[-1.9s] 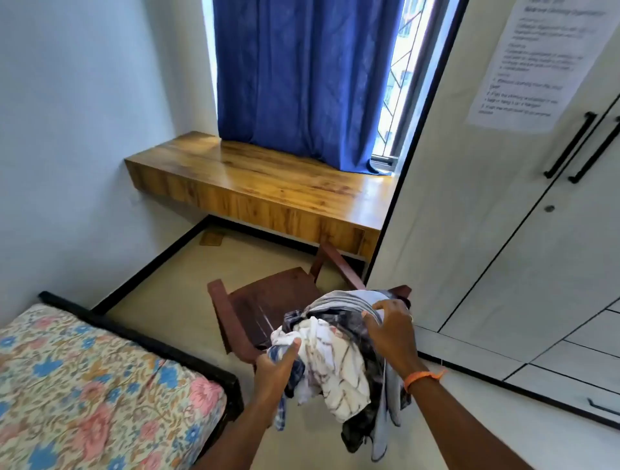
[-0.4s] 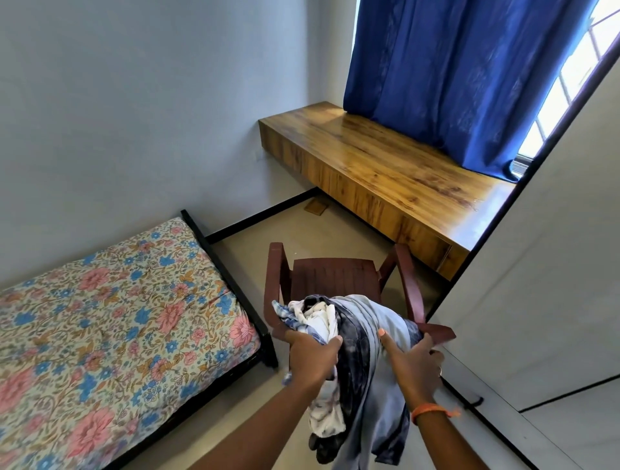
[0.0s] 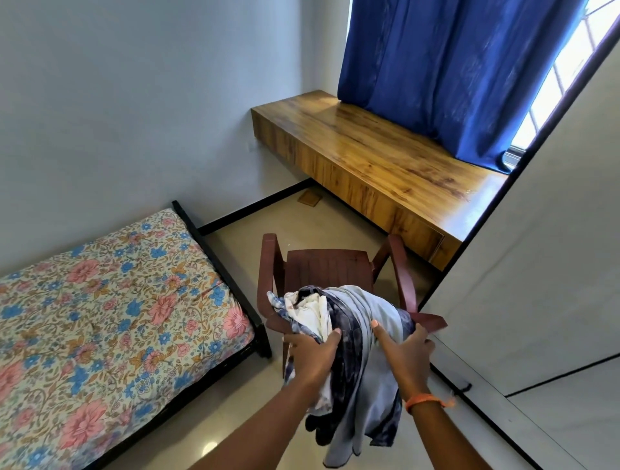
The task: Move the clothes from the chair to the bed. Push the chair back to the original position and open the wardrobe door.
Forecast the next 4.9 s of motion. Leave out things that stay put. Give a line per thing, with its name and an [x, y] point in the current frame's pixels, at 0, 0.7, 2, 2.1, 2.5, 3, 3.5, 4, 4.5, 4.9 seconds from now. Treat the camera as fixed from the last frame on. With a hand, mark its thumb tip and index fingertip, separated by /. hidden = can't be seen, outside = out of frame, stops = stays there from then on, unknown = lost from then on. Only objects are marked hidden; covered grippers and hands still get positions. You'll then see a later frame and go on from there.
bundle of mixed clothes: [341, 360] [340, 375] outside outside outside outside outside outside hidden hidden
dark grey patterned shirt: [360, 368] [353, 384] outside outside outside outside outside outside hidden hidden
left hand: [342, 327]/[282, 332] [334, 333]/[322, 351] outside outside outside outside outside outside outside [187, 310]/[187, 315]
right hand: [372, 321]/[416, 325] [362, 324]/[369, 333] outside outside outside outside outside outside outside [221, 316]/[214, 318]

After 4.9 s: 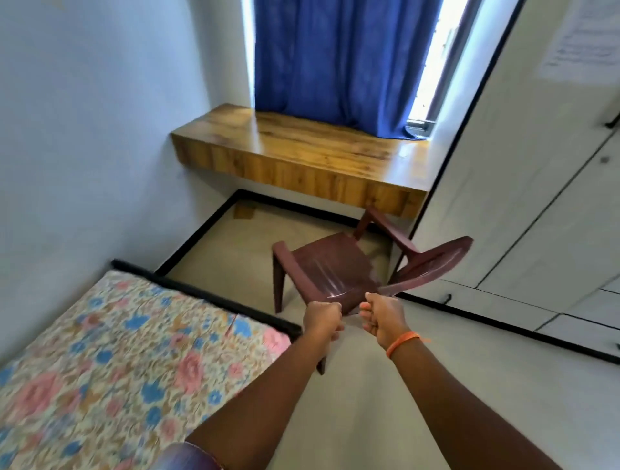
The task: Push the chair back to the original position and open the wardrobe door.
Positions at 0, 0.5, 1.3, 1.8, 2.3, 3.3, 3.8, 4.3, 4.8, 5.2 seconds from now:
maroon plastic chair: [349, 271] [365, 262] [510, 198] stops
plain wardrobe door: [567, 228] [567, 228] [567, 228] [567, 228] outside outside outside stops
wardrobe door with paper notice: [513, 155] [513, 155] [513, 155] [513, 155] [513, 155] [513, 155] [513, 155] [528, 107] [540, 118] [525, 124]
left hand: [337, 307]/[342, 310] [386, 273]/[367, 285] [426, 233]/[416, 236] [589, 146]/[564, 143] outside outside outside outside outside outside/[618, 130]
right hand: [367, 296]/[363, 300] [432, 243]/[443, 240] [469, 221]/[471, 220] outside outside outside outside outside outside [616, 139]/outside

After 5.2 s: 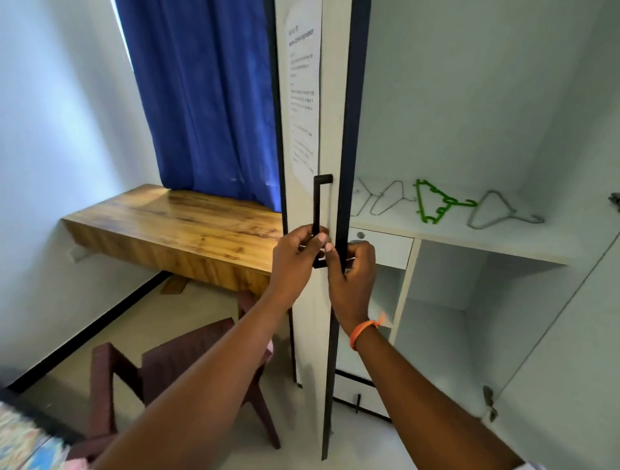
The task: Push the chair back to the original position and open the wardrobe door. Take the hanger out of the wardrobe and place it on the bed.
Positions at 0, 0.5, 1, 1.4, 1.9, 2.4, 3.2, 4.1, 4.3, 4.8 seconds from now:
wardrobe door with paper notice: [315, 213] [268, 217] [273, 203] [273, 203] [273, 203] [273, 203] [273, 203] [273, 203] [273, 203] hidden
pale grey plastic hanger: [497, 211] [497, 211] [497, 211] [497, 211] [497, 211] [503, 205] [436, 182] [292, 282] [156, 334] outside
left hand: [323, 235]/[330, 234] [237, 241]/[249, 225] [316, 256]/[318, 237] [392, 242]/[393, 229] [444, 214]/[444, 207] [438, 220]/[433, 219] [414, 196]/[420, 198] [275, 329]/[280, 317] [155, 373]/[164, 362] outside
right hand: [332, 245]/[342, 253] [240, 256]/[257, 248] [312, 259]/[312, 264] [412, 242]/[414, 241] [455, 221]/[469, 216] [484, 232]/[480, 230] [453, 198]/[440, 202] [335, 287]/[326, 304] [226, 313]/[217, 331] outside

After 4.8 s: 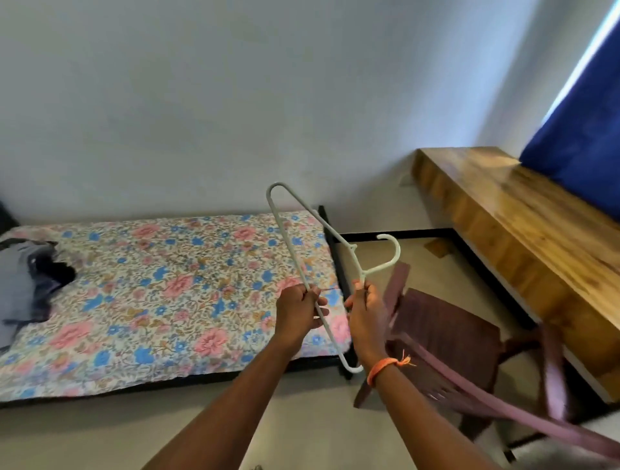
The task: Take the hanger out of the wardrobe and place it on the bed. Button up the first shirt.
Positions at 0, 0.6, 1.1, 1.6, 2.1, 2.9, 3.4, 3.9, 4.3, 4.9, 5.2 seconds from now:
dark grey patterned shirt: [24, 286] [24, 286] [24, 286] [24, 286] [24, 286] [11, 278] [69, 294] [71, 296] [75, 297] [124, 286] [130, 291]
pale grey plastic hanger: [327, 269] [215, 207] [228, 220] [234, 235] [220, 237] stops
left hand: [315, 289]/[320, 294] [211, 228]/[211, 224] [197, 235]/[199, 237] [200, 272]/[198, 267] [124, 284]/[124, 287] outside [51, 310]/[43, 306] [51, 337]/[37, 336] [66, 330]/[67, 329] [169, 296]/[166, 298] [174, 290]/[177, 302]
right hand: [360, 283]/[351, 291] [249, 220]/[247, 229] [249, 227]/[247, 231] [246, 237]/[253, 239] [162, 271]/[164, 274] [22, 268]/[31, 269] [124, 295]/[125, 294] [122, 301]/[131, 299] [121, 299]/[130, 300] [154, 265]/[159, 267] [172, 283]/[176, 283]

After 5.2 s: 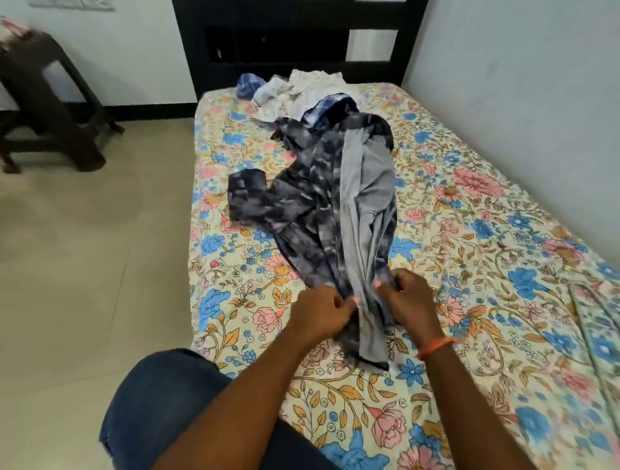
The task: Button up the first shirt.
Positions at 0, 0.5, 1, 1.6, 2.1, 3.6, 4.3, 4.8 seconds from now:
left hand: [358, 296]/[338, 317] [351, 288]/[346, 294] [361, 290]/[361, 294] [359, 281]/[356, 288] [362, 293]/[359, 298] [363, 300]/[362, 306] stops
right hand: [377, 281]/[382, 291] [366, 289]/[369, 301] [365, 291]/[352, 293] [402, 255]/[404, 274] [388, 303]/[382, 284] [389, 294]/[396, 278] [373, 303]/[386, 287] [376, 311]/[387, 296]

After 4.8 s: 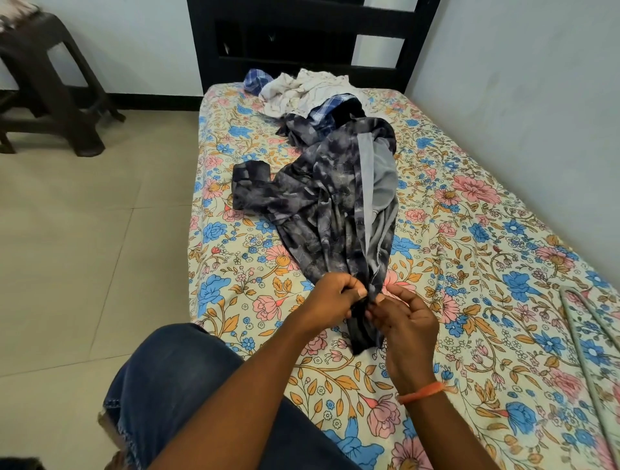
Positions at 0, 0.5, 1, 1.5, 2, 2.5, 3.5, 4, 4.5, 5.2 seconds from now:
left hand: [361, 290]/[364, 297] [360, 291]/[366, 296] [373, 294]/[368, 297] [357, 289]/[365, 292] [359, 283]/[365, 292] [365, 295]/[363, 307] [372, 324]/[358, 334] [373, 324]/[361, 332] [384, 294]/[375, 298] [375, 279]/[379, 284]
right hand: [377, 301]/[388, 287] [367, 302]/[390, 283] [366, 299]/[385, 287] [357, 303]/[378, 288] [363, 296]/[371, 285] [367, 295]/[367, 293] [396, 271]/[399, 273] [381, 280]/[388, 297] [398, 286]/[400, 293] [396, 288]/[395, 292]

